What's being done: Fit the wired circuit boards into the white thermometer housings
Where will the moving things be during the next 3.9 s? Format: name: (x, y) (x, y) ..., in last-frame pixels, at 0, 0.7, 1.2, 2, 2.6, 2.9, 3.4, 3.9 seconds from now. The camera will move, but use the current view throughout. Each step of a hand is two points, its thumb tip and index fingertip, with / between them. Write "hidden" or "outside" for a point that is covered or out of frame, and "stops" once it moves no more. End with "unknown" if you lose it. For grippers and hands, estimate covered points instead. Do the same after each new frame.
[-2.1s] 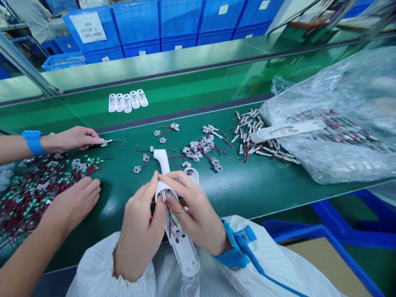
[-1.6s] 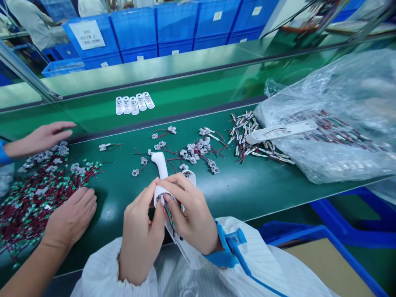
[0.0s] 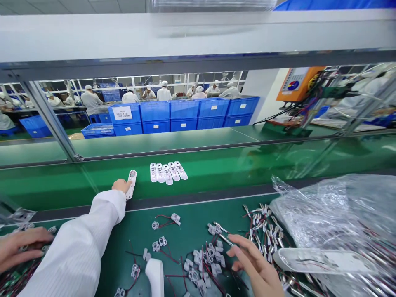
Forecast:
white thermometer housing: (131, 184) (170, 279) stops
white thermometer housing: (325, 261) (325, 261) (289, 295) outside outside outside outside outside
left hand: (130, 182)/(128, 182) (147, 191)/(144, 194) (207, 295)/outside outside/(182, 272) outside outside outside outside
right hand: (235, 245)/(228, 239) outside/(368, 289) unknown

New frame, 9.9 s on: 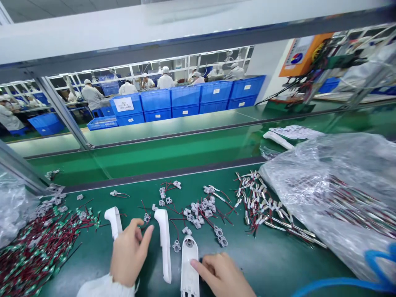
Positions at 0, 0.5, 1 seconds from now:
white thermometer housing: (164, 244) (156, 257) (153, 234)
white thermometer housing: (190, 268) (197, 280) (197, 280)
left hand: (151, 227)/(145, 228) (149, 246)/(143, 228) (201, 230)/(211, 237)
right hand: (191, 257)/(207, 284) (243, 226)/(243, 231) (249, 218)/(244, 219)

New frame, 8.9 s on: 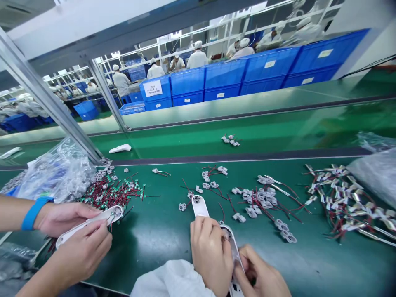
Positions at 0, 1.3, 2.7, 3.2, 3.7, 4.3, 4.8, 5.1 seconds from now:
white thermometer housing: (233, 260) (245, 273) (214, 138) (238, 131) stops
white thermometer housing: (120, 148) (120, 148) (120, 148) (158, 144) (185, 141) (235, 175) (248, 217) (256, 244)
left hand: (220, 230)/(234, 240) (224, 232)/(232, 241) (199, 137)/(196, 136) (196, 137)/(192, 137) (173, 151)/(170, 151) (207, 188)/(197, 182) unknown
right hand: (235, 259)/(244, 274) (241, 261)/(247, 273) (340, 182)/(333, 192) (289, 132)/(295, 129) unknown

